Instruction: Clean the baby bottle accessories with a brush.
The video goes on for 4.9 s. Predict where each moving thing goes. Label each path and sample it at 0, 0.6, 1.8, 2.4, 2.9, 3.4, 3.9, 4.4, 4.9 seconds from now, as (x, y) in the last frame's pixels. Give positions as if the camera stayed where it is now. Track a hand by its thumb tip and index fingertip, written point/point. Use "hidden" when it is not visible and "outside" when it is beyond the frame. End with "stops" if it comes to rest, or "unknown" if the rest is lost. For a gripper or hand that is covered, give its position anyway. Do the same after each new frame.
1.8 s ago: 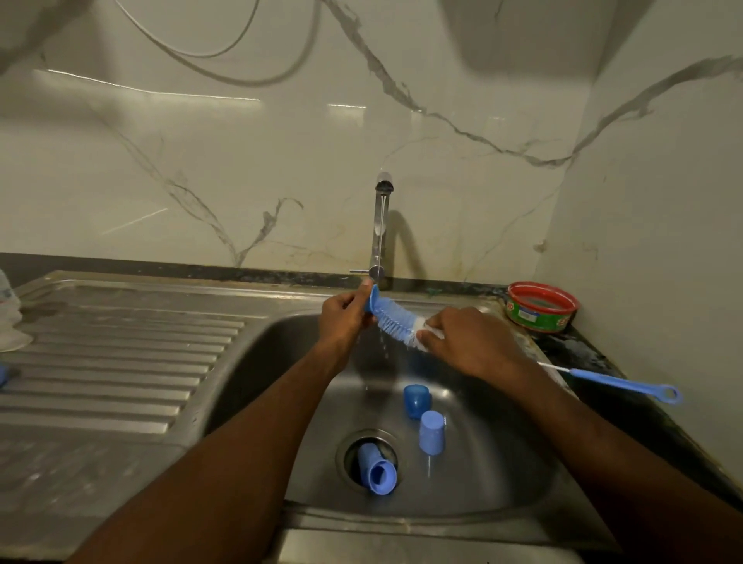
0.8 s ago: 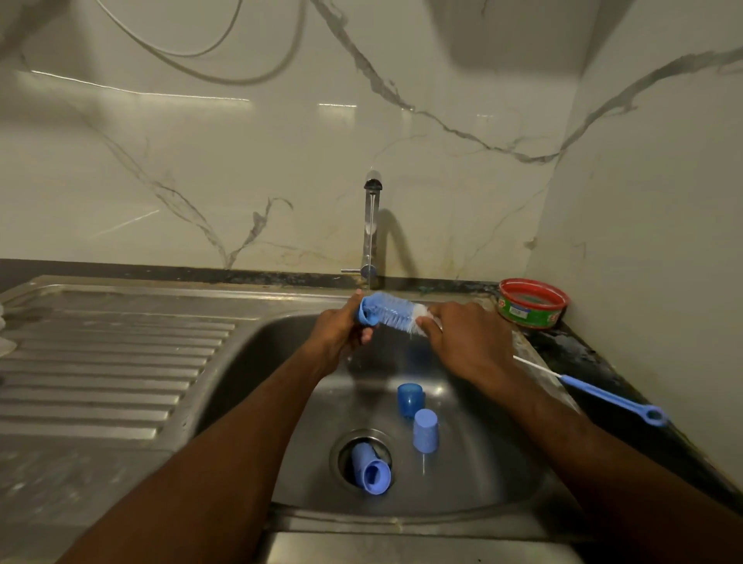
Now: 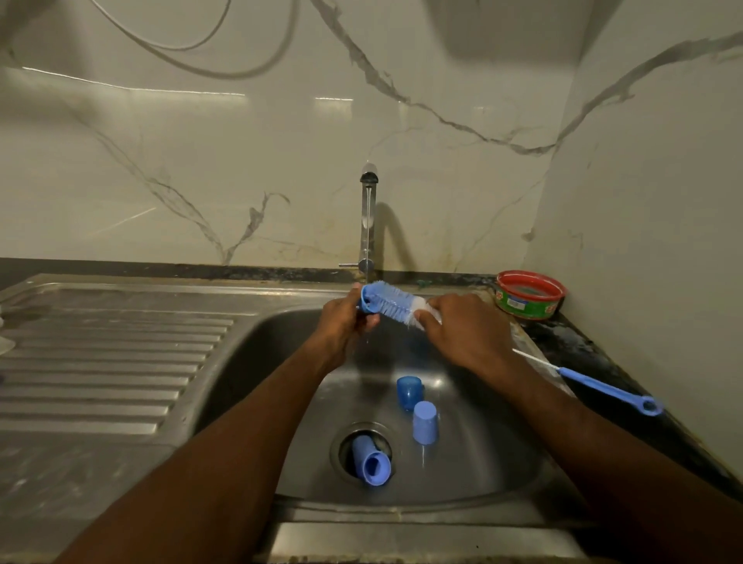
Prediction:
blue and white bottle brush: (402, 306) (402, 322) (392, 321) (405, 338) (389, 324) (388, 355) (388, 355) (350, 321) (83, 291)
sky-blue bottle ring: (368, 299) (372, 303) (362, 304) (364, 336) (337, 334) (334, 366) (333, 367) (315, 346) (47, 318)
left hand: (359, 289)/(372, 299) (365, 287)/(372, 299) (357, 291)/(363, 301) (373, 342)/(366, 328) (346, 343)/(329, 327) (347, 358)/(329, 340) (345, 376)/(332, 355) (317, 350)/(301, 331) (40, 320)/(17, 309)
right hand: (418, 307)/(428, 302) (415, 322)/(428, 317) (408, 326)/(420, 326) (419, 343)/(433, 334) (407, 331)/(422, 327) (406, 346)/(419, 338) (407, 351)/(421, 342) (370, 330)/(385, 334) (109, 300)/(141, 296)

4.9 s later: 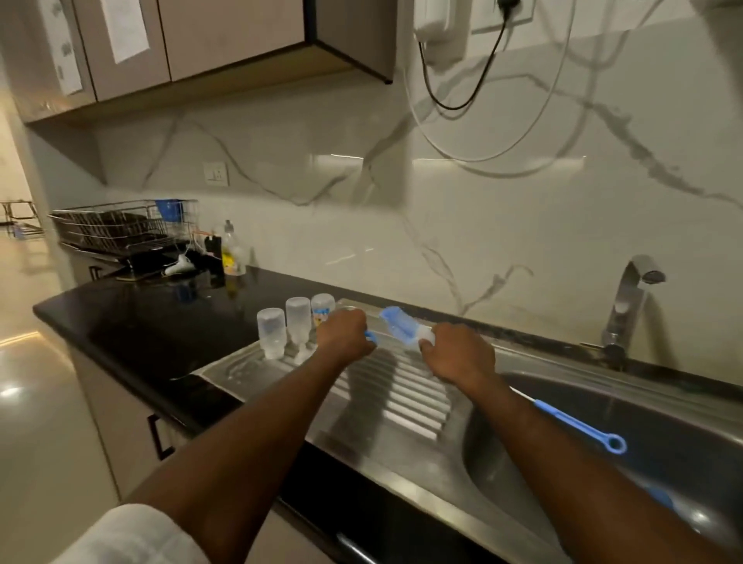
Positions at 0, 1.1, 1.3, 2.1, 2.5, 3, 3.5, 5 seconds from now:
blue and white bottle brush: (405, 327) (573, 389) (613, 458) (657, 461) (643, 459) (641, 461) (645, 460) (634, 387)
sky-blue bottle ring: (370, 336) (357, 355) stops
small periwinkle bottle ring: outside outside outside (615, 474) (618, 395) (606, 387) (613, 403) (605, 377)
left hand: (373, 338)/(361, 327) (541, 394)/(531, 383) (575, 473)/(581, 461) (614, 485)/(607, 469) (635, 412)/(609, 400) (622, 393)/(602, 388) (627, 422)/(615, 398) (606, 372)/(601, 376)
right hand: (421, 338)/(432, 337) (590, 400)/(612, 405) (640, 472)/(662, 469) (699, 484)/(714, 489) (678, 469)/(697, 464) (682, 477)/(697, 470) (679, 469)/(700, 462) (655, 419)/(671, 409)

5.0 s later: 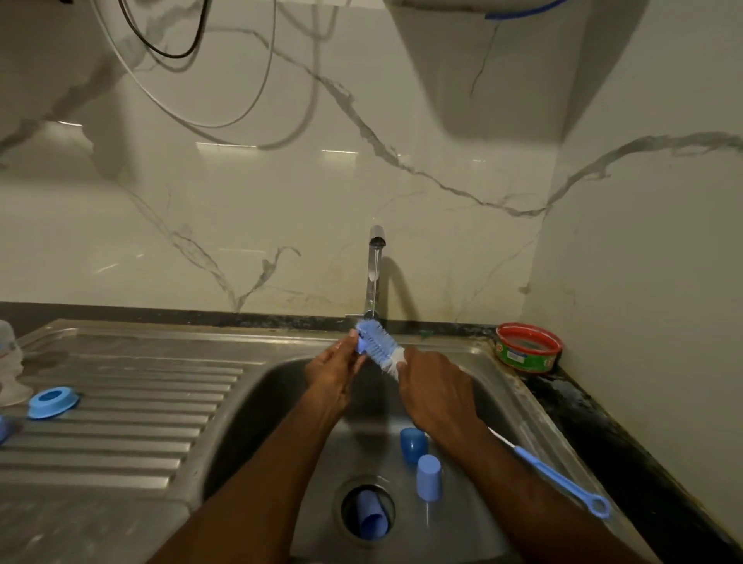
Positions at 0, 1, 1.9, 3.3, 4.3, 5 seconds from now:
blue and white bottle brush: (381, 347) (381, 333) (383, 342) (380, 334) (387, 339) (398, 335)
small periwinkle bottle ring: (361, 343) hidden hidden hidden (390, 364) (389, 347)
left hand: (361, 339)/(360, 343) (371, 340)/(377, 341) (372, 350)/(355, 337) (372, 348)/(358, 339) (374, 340)/(365, 335) (380, 345)/(352, 325)
right hand: (397, 370)/(408, 358) (391, 362)/(405, 348) (402, 370)/(414, 354) (398, 373)/(407, 348) (402, 361)/(410, 351) (413, 353)/(423, 341)

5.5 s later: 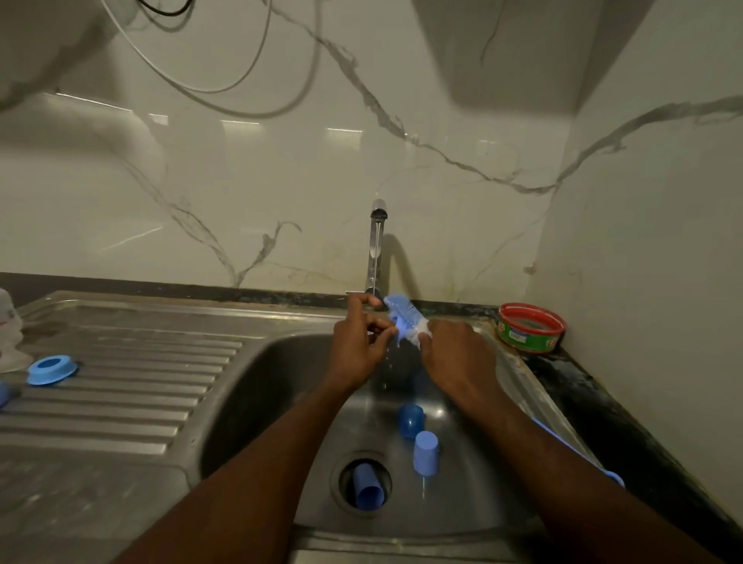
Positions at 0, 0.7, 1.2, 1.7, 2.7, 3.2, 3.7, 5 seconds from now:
blue and white bottle brush: (407, 317) (381, 309) (387, 301) (388, 312) (394, 308) (392, 301) (390, 292) (404, 311)
small periwinkle bottle ring: (398, 329) (358, 314) (367, 315) (368, 319) (391, 327) (392, 324) (393, 321) (378, 317)
left hand: (392, 329)/(377, 301) (350, 322)/(340, 318) (357, 311)/(359, 304) (366, 313)/(360, 301) (390, 322)/(370, 302) (391, 320)/(364, 299) (392, 315)/(389, 305) (376, 309)/(385, 309)
right hand: (428, 331)/(433, 336) (407, 336)/(414, 319) (409, 319)/(420, 318) (408, 326)/(417, 321) (413, 321)/(423, 314) (410, 318)/(419, 313) (409, 310)/(422, 309) (423, 326)/(430, 318)

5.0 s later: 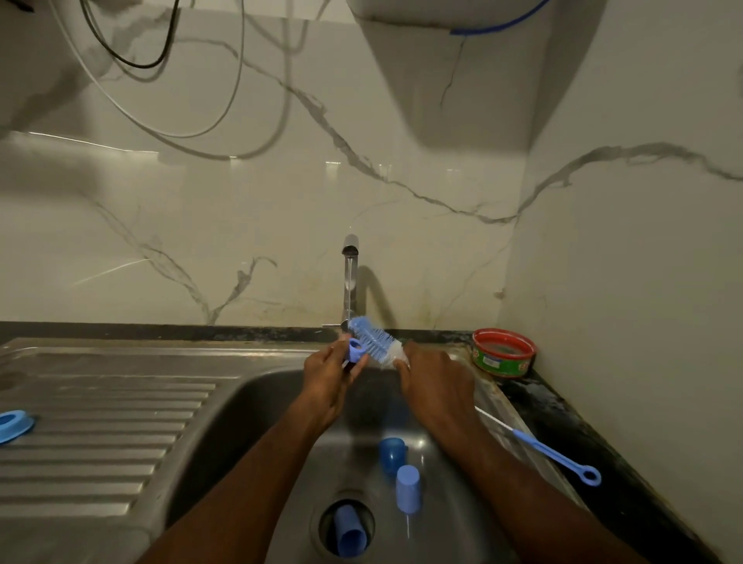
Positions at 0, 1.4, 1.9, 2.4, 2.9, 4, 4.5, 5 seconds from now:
blue and white bottle brush: (378, 343) (378, 368) (365, 380) (371, 384) (373, 370) (374, 368) (376, 375) (366, 380)
small periwinkle bottle ring: (354, 350) (339, 368) (337, 371) (341, 378) (343, 368) (348, 372) (346, 372) (341, 378)
left hand: (352, 342)/(360, 342) (348, 383)/(347, 358) (346, 384)/(346, 356) (352, 387)/(350, 362) (358, 382)/(352, 354) (359, 384)/(350, 357) stops
right hand: (397, 358)/(405, 349) (396, 368)/(405, 364) (379, 378)/(391, 368) (379, 404)/(397, 383) (399, 388)/(398, 358) (395, 375)/(397, 360) (398, 371)/(399, 363) (388, 375)/(387, 368)

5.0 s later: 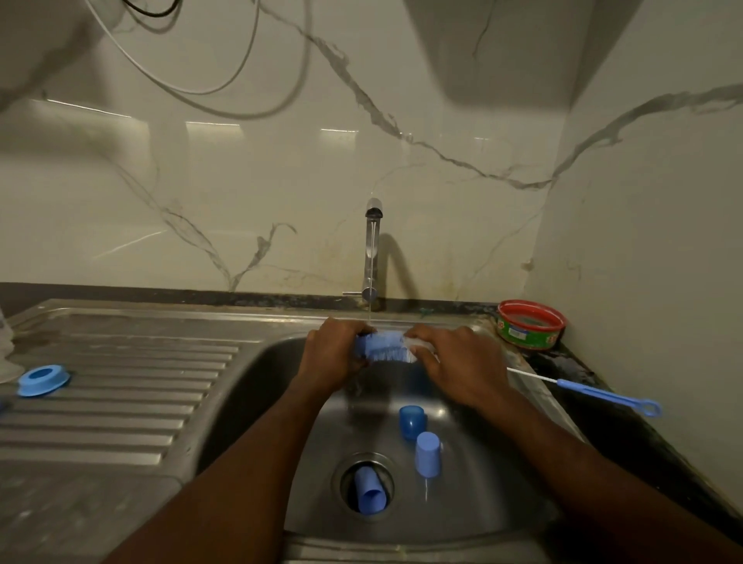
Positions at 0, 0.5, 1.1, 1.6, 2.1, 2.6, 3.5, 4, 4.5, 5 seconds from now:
blue and white bottle brush: (389, 347) (404, 346) (415, 392) (395, 404) (386, 364) (378, 361) (128, 326) (132, 337) (334, 344) (401, 385)
small periwinkle bottle ring: (362, 345) (372, 346) (365, 375) (342, 400) (336, 365) (330, 373) (79, 342) (81, 350) (82, 357) (82, 357)
left hand: (376, 353)/(371, 330) (379, 359)/(377, 331) (370, 378)/(373, 357) (348, 409)/(335, 388) (342, 379)/(329, 361) (338, 389)/(319, 369) (84, 343)/(62, 346) (104, 344)/(65, 337) (304, 334)/(288, 340) (349, 435)/(363, 418)
right hand: (412, 343)/(410, 336) (427, 346)/(425, 334) (440, 383)/(444, 373) (422, 390)/(428, 379) (408, 377)/(416, 355) (407, 369)/(413, 351) (154, 327)/(170, 320) (158, 335)/(178, 330) (350, 340)/(373, 337) (422, 374)/(431, 367)

